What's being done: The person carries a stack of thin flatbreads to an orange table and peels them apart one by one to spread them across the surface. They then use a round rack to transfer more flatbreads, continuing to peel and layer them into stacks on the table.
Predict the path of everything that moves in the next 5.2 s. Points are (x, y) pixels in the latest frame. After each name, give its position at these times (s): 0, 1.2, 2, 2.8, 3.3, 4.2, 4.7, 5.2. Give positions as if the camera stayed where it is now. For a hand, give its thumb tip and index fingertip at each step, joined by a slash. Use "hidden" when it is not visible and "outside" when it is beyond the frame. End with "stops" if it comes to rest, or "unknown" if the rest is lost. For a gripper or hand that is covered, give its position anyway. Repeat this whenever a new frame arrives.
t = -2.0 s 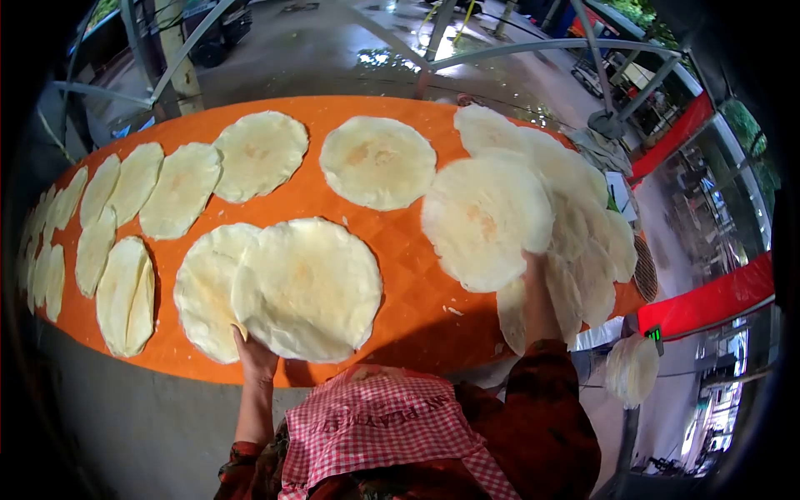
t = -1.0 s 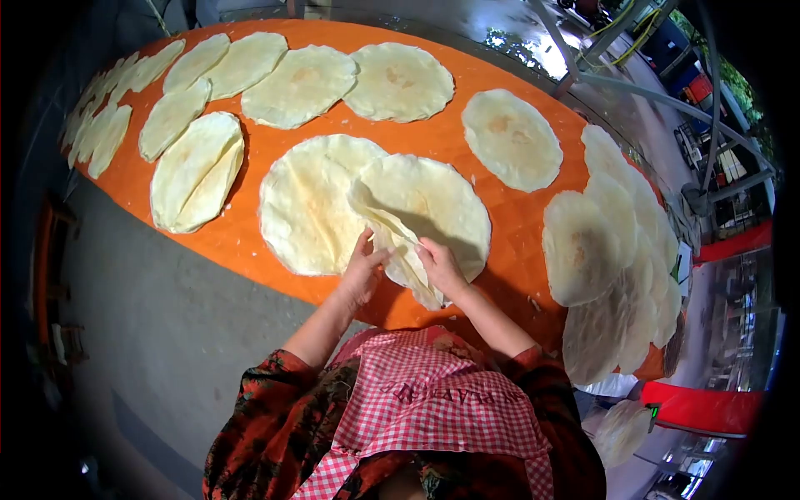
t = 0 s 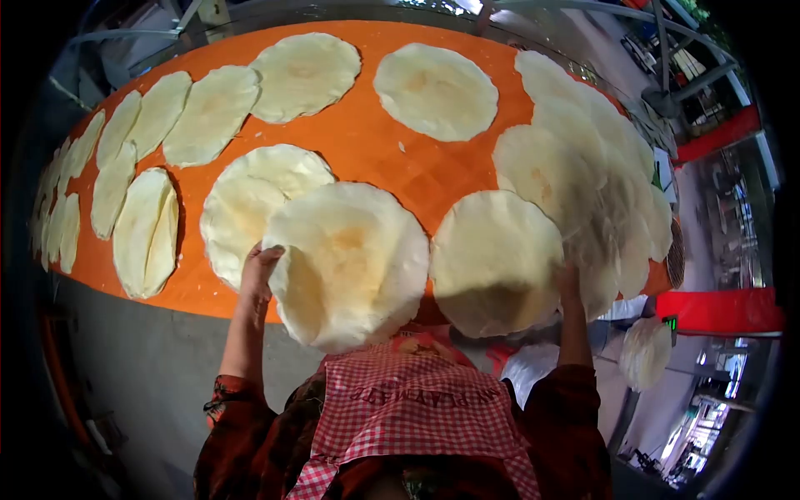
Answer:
thin round flatbread: (346, 265) (363, 80) (477, 52) (488, 57) stops
thin round flatbread: (496, 262) (515, 264) stops
round flatbread with browned center: (435, 91) (435, 91) (435, 91) (431, 83) (347, 129) (346, 213) (361, 216) (269, 225)
thin round flatbread: hidden hidden hidden hidden hidden (327, 214) (351, 205) (418, 196)
left hand: (277, 252)/(278, 241) (324, 92)/(331, 90) (408, 169)/(406, 160) (404, 168)/(403, 161) (268, 175)/(299, 167) (260, 230)/(281, 224) (275, 227)/(284, 231) (199, 250)/(202, 253)
right hand: (553, 268)/(555, 263) (414, 13)/(407, 13) (515, 63)/(515, 62) (475, 63)/(473, 58) (308, 186)/(307, 174) (282, 205)/(283, 209) (281, 212)/(291, 203) (455, 166)/(454, 162)

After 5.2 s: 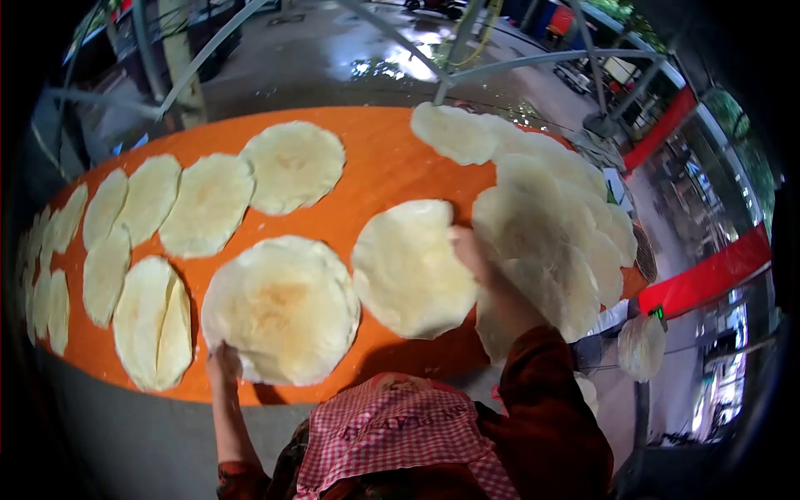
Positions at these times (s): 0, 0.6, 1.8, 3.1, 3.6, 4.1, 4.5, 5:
round flatbread with browned center: (282, 312) (288, 316) (462, 226) stops
thin round flatbread: (414, 269) (450, 162) stops
stack of pale flatbreads: (281, 294) (281, 294) (281, 294) (298, 231) (293, 307) stops
thin round flatbread: hidden hidden hidden hidden hidden hidden (277, 314) (293, 307)
left hand: (223, 342)/(227, 344) (256, 339)/(253, 327) (265, 362)/(266, 361) (288, 336)/(293, 324) (225, 348)/(250, 332) (242, 343)/(257, 331) (253, 344)/(258, 333) (258, 345)/(260, 338)
right hand: (451, 239)/(448, 236) (510, 152)/(521, 143) (381, 298)/(384, 295) (269, 227)/(251, 209) (298, 384)/(292, 365) (266, 355)/(266, 343) (276, 343)/(273, 340) (277, 332)/(284, 334)

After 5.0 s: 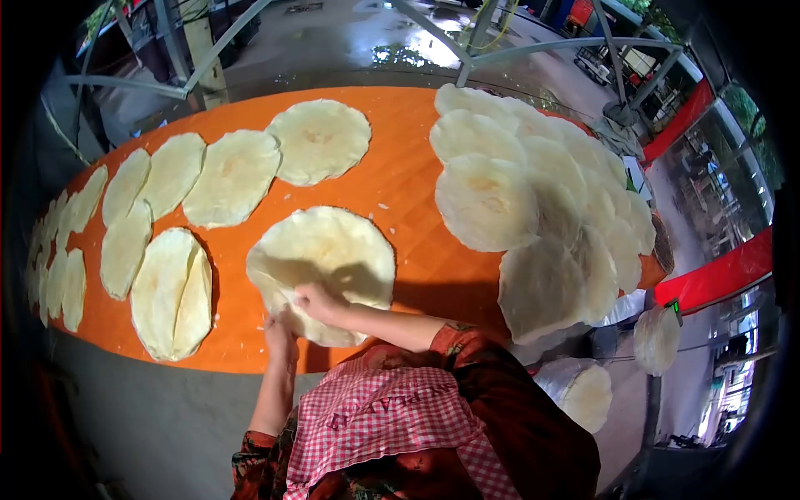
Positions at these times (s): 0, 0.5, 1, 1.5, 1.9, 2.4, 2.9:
stack of pale flatbreads: (321, 274) (305, 286) stops
thin round flatbread: (319, 269) (458, 194) (485, 184) (477, 195) (477, 195) (487, 190) (489, 193)
left hand: (280, 308)/(283, 301) (268, 328)/(270, 322) (286, 342)/(290, 334) (282, 341)/(287, 334) (286, 327)/(283, 330) (474, 245)/(478, 223) (473, 252)/(485, 238)
right hand: (301, 294)/(308, 296) (508, 201)/(508, 202) (527, 194)/(529, 186) (511, 220)/(516, 220) (498, 226)/(500, 231) (494, 233)/(495, 236) (508, 243)/(507, 249)

